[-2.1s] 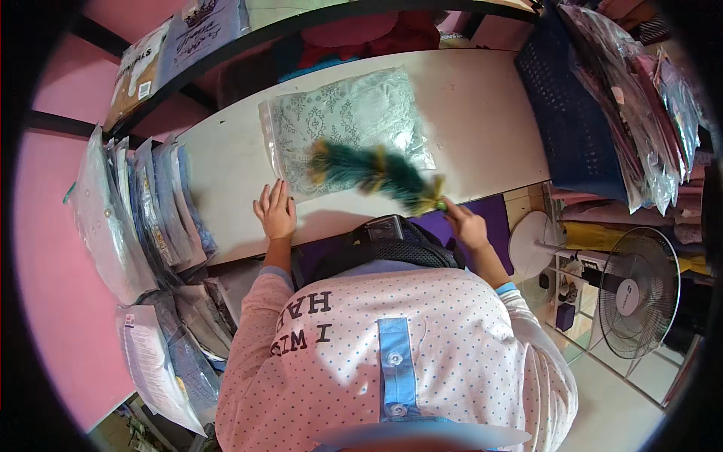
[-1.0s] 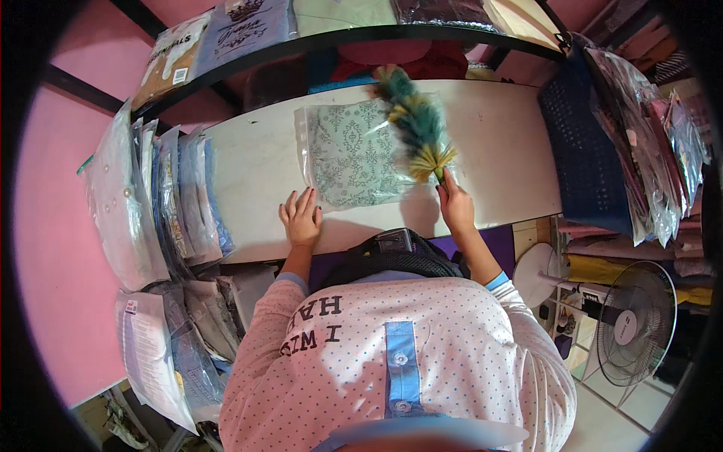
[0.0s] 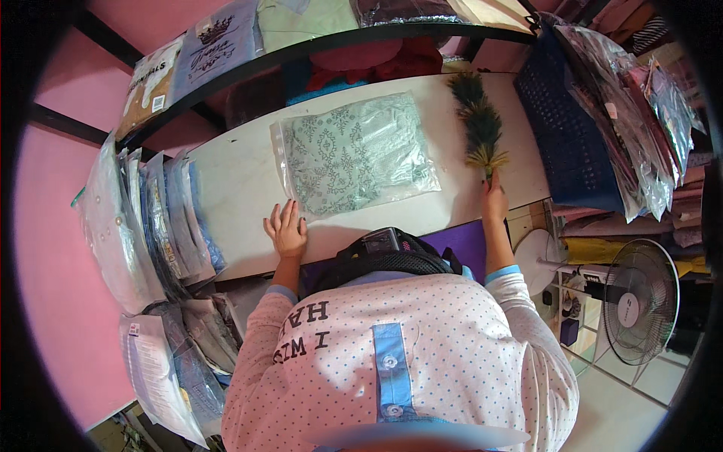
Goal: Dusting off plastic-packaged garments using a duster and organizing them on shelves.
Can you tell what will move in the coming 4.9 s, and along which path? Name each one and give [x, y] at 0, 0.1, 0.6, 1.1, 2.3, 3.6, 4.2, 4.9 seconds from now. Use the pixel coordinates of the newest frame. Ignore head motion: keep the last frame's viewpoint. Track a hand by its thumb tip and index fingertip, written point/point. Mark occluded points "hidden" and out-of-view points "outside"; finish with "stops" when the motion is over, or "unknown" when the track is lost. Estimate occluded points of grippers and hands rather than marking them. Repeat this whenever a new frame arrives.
green and yellow feather duster: [480, 129] [489, 129] [495, 122] stops
bagged mint green embroidered garment: [355, 156] [355, 156] [340, 162] [328, 178] [310, 109] [306, 9] [306, 8] [315, 44]
left hand: [301, 221]/[294, 202] [303, 222]/[298, 206] [288, 218]/[281, 202] [298, 221]/[277, 212] [270, 120]/[234, 106] [278, 51]/[292, 28] [273, 46]/[274, 25] [271, 89]/[258, 71]
right hand: [480, 184]/[487, 170] [487, 175]/[495, 163] [395, 220]/[391, 219] [401, 196]/[394, 186] [354, 92]/[355, 66] [346, 34]/[328, 17] [347, 5]/outside [369, 41]/[371, 34]

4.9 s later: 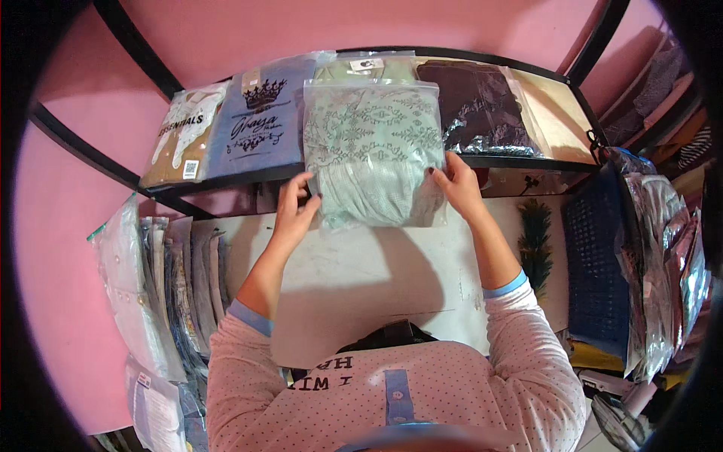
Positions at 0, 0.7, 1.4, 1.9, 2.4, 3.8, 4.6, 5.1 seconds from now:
bagged mint green embroidered garment: [374, 154] [369, 144] [370, 113] [371, 85] [378, 105] [372, 109] stops
left hand: [320, 200]/[307, 172] [295, 98]/[295, 96] [258, 24]/[270, 25] [326, 17]/outside [347, 132]/[348, 97] [318, 326]/[301, 306] [232, 376]/[223, 365] [141, 338]/[147, 331]
right hand: [434, 165]/[437, 154] [446, 83]/[443, 83] outside/[455, 1] [398, 15]/outside [396, 86]/[400, 66] [461, 274]/[468, 255] [453, 291]/[459, 271] [446, 293]/[459, 275]

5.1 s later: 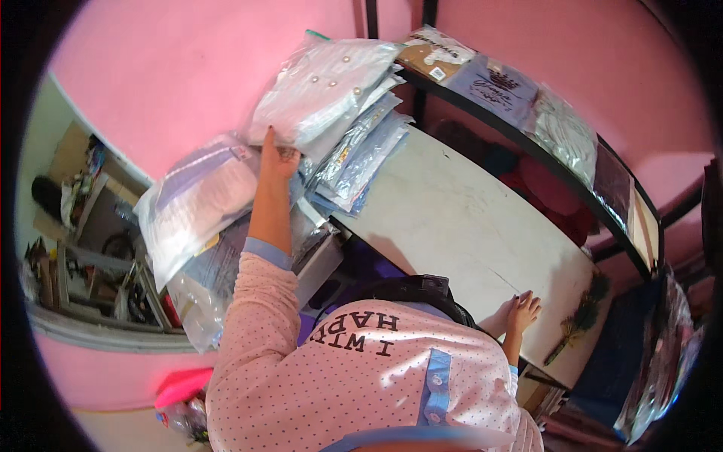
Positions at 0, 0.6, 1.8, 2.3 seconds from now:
green and yellow feather duster: [581, 318] [584, 315] [594, 292] [547, 255]
bagged white buttoned jacket: [322, 90] [320, 78] [486, 244] [486, 244]
left hand: [271, 129]/[280, 131] [280, 81]/[285, 77] [420, 248]/[416, 248] [404, 237]/[403, 237]
right hand: [514, 299]/[530, 292] [555, 347]/[566, 346] [550, 330]/[561, 324] [521, 313]/[534, 299]

